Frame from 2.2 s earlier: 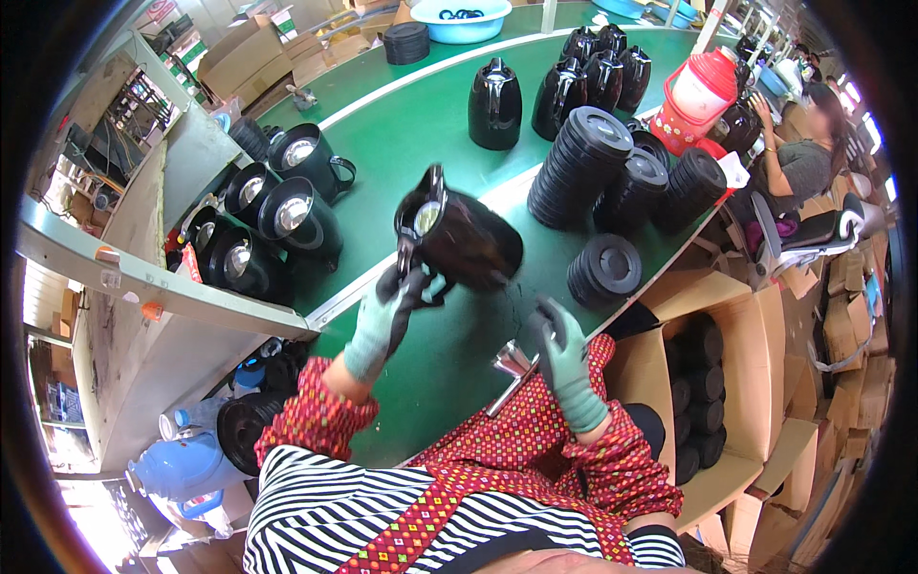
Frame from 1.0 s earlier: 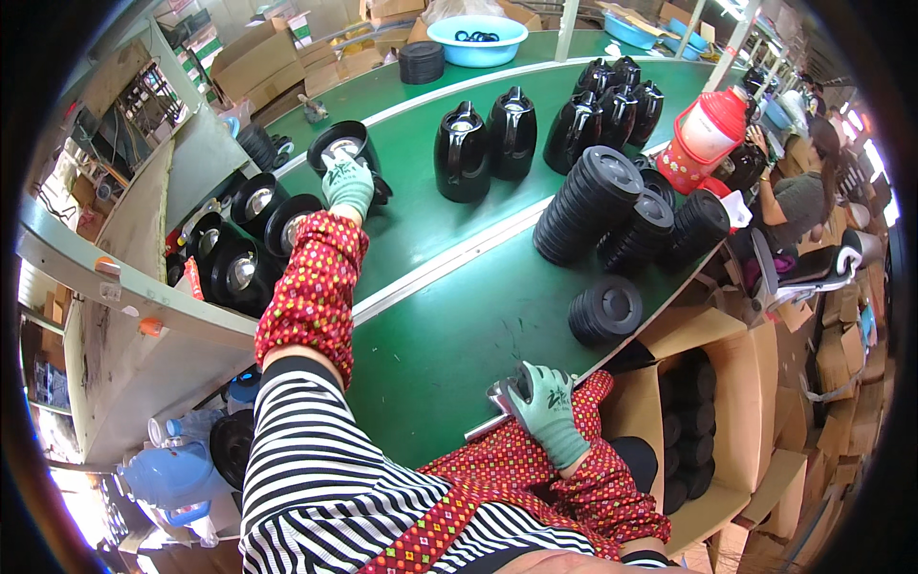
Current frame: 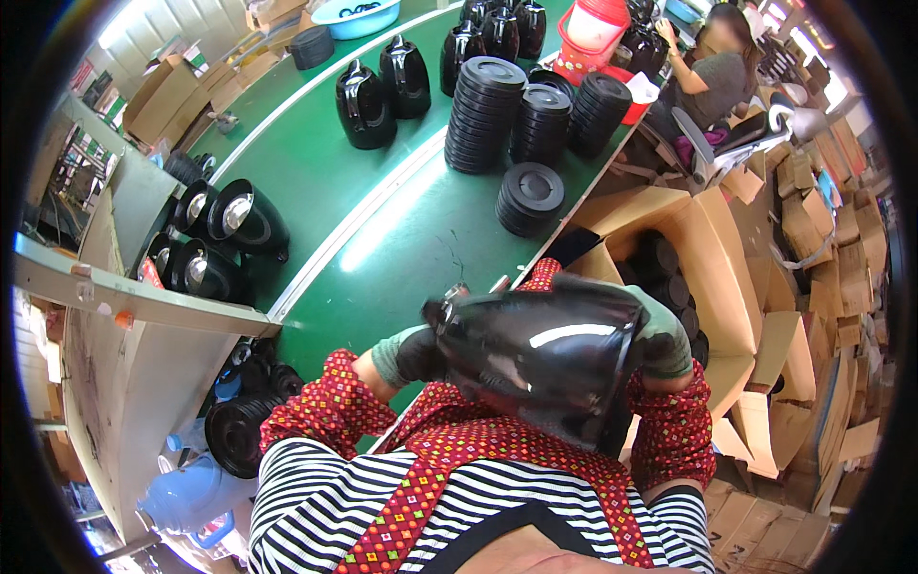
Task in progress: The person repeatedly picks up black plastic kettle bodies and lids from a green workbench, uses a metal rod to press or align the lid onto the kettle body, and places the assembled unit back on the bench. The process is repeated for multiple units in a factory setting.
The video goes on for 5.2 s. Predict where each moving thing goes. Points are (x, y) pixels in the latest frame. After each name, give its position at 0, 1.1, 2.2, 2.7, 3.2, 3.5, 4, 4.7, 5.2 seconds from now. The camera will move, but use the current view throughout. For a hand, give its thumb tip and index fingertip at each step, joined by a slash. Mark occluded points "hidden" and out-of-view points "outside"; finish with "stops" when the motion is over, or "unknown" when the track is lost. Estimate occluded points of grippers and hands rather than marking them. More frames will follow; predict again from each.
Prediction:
black kettle body: (534, 359) (478, 319) (576, 358) (571, 357) (594, 383) (602, 405) (596, 379) (573, 369) (626, 346)
round black lid: (534, 188) (556, 276) (656, 365) (650, 380) (651, 398) (653, 411) (653, 393) (656, 390) hidden
left hand: (483, 338)/(509, 309) (471, 305)/(500, 299) (491, 350)/(484, 299) (500, 361)/(513, 301) (518, 379)/(534, 318) (539, 385)/(556, 340) (532, 352)/(542, 295) (503, 323)/(522, 303) (570, 434)/(607, 334)
right hand: (642, 338)/(562, 288) (555, 304)/(573, 225) (644, 383)/(658, 303) (628, 426)/(658, 327) (642, 395)/(669, 334) (652, 373)/(635, 321) (664, 354)/(631, 317) (661, 374)/(652, 329) (600, 356)/(623, 322)

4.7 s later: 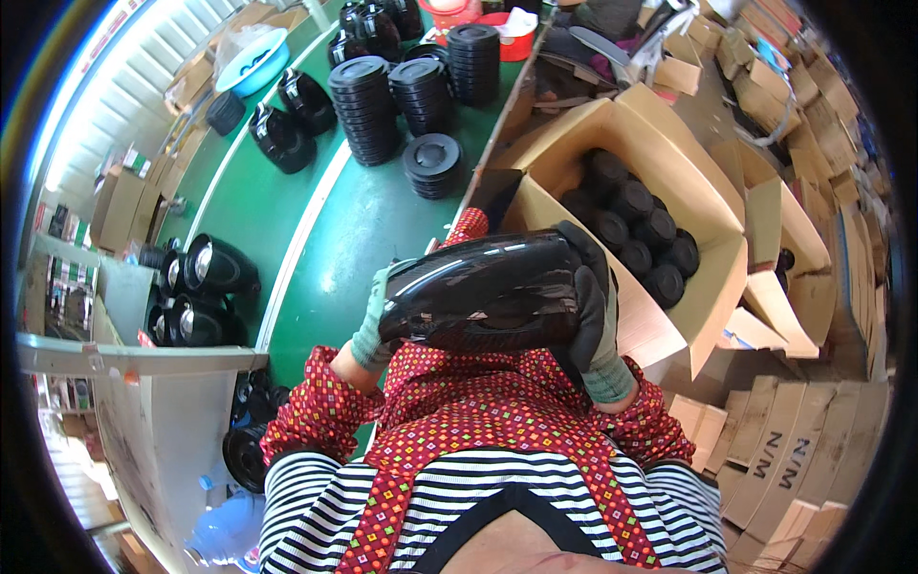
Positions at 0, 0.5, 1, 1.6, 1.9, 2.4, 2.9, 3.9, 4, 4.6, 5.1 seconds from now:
black kettle body: (480, 294) (547, 257) (532, 282) (504, 322) (504, 292) stops
round black lid: (581, 287) hidden hidden (499, 273) (504, 255) (524, 245) stops
metal T-handle rod tool: hidden (381, 279) (381, 279) (410, 276) (404, 263) (491, 171) (507, 195) (515, 211) (511, 215) (510, 234) (535, 228)
left hand: (421, 279)/(442, 256) (497, 360)/(459, 241) (505, 371)/(505, 325) (420, 315)/(382, 276) (399, 302)/(362, 259) (457, 207)/(458, 186) (590, 268)/(581, 243) (519, 273)/(503, 199) (510, 274)/(500, 203) (485, 260)/(505, 227) (501, 268)/(518, 238)
right hand: (583, 269)/(564, 229) (530, 278)/(547, 237) (575, 233)/(570, 219) (517, 278)/(507, 261) (541, 236)/(516, 235) (488, 207)/(469, 188) (508, 253)/(493, 241) (518, 269)/(500, 222) (514, 269)/(501, 223) (540, 263)/(522, 212) (495, 162)/(484, 172)

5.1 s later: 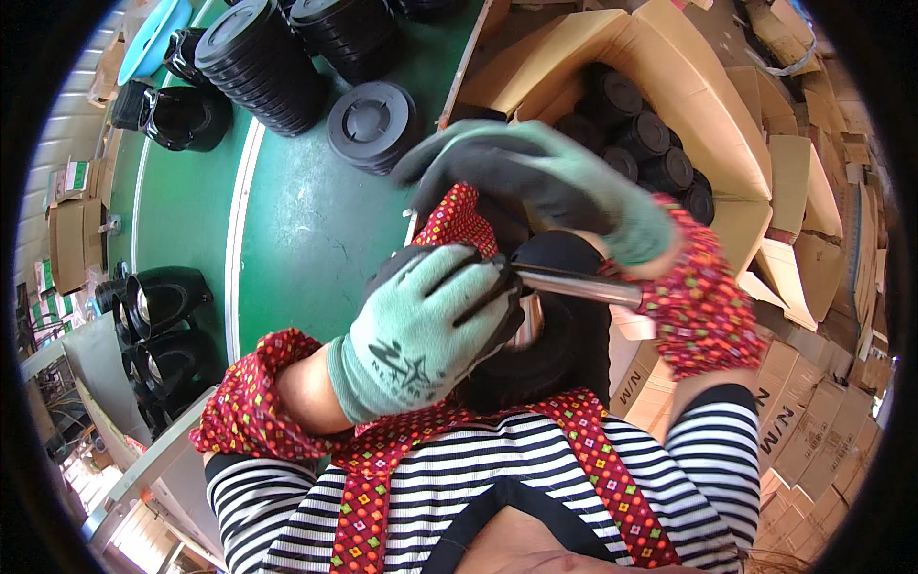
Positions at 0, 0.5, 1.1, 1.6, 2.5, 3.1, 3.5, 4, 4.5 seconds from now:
black kettle body: (531, 380) (531, 380) (531, 380) (531, 380) (333, 300) (166, 193) (162, 178) stops
black kettle body: (165, 298) (165, 298) (165, 298) (165, 298) (165, 298) (165, 298) (167, 298) (183, 305) (394, 270)
metal T-handle rod tool: (534, 291) (499, 314) (513, 324) (417, 236) (346, 287) (315, 311) (326, 307) (307, 257) (307, 257)
left hand: (483, 343)/(506, 300) (620, 353)/(638, 309) (477, 463)/(494, 433) (382, 301)/(379, 245) (365, 389)/(327, 332) (187, 181)/(177, 186) (179, 292)/(149, 293) (236, 328)/(210, 322) (283, 340)/(226, 302)
right hand: (461, 180)/(444, 184) (448, 277)/(430, 259) (520, 292)/(503, 259) (491, 225)/(487, 187) (412, 186)/(383, 190) (377, 296)/(357, 266) (353, 308)/(347, 280) (311, 290)/(317, 206) (477, 250)/(442, 223)

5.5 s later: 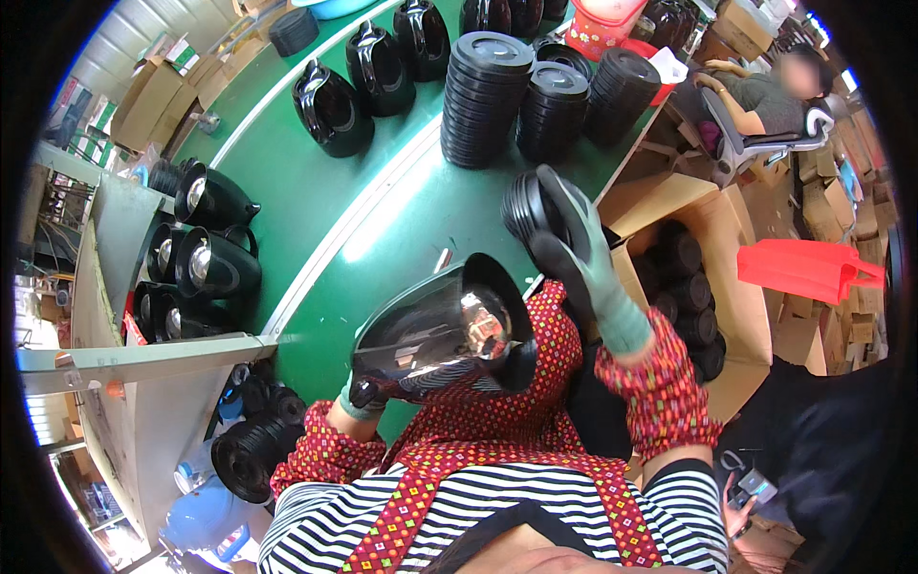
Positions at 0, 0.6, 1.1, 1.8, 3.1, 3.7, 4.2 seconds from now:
black kettle body: (445, 330) (482, 366) (523, 397) (549, 409) (564, 402) (601, 431) (593, 426)
round black lid: (552, 215) (575, 357) (608, 403) (625, 399) (655, 419) (616, 354) (603, 386)
metal T-handle rod tool: (443, 261) (443, 261) (443, 261) (443, 261) (443, 261) (429, 308) (560, 307)
left hand: (402, 318)/(442, 297) (457, 352)/(463, 309) (464, 362)/(449, 277) (474, 374)/(451, 277) (510, 375)/(526, 321) (425, 346)/(407, 285) (500, 338)/(498, 282)
right hand: (526, 247)/(544, 176) (575, 414)/(583, 301) (631, 408)/(598, 301) (655, 344)/(586, 292) (628, 437)/(657, 348) (606, 370)/(588, 344) (627, 343)/(625, 303)

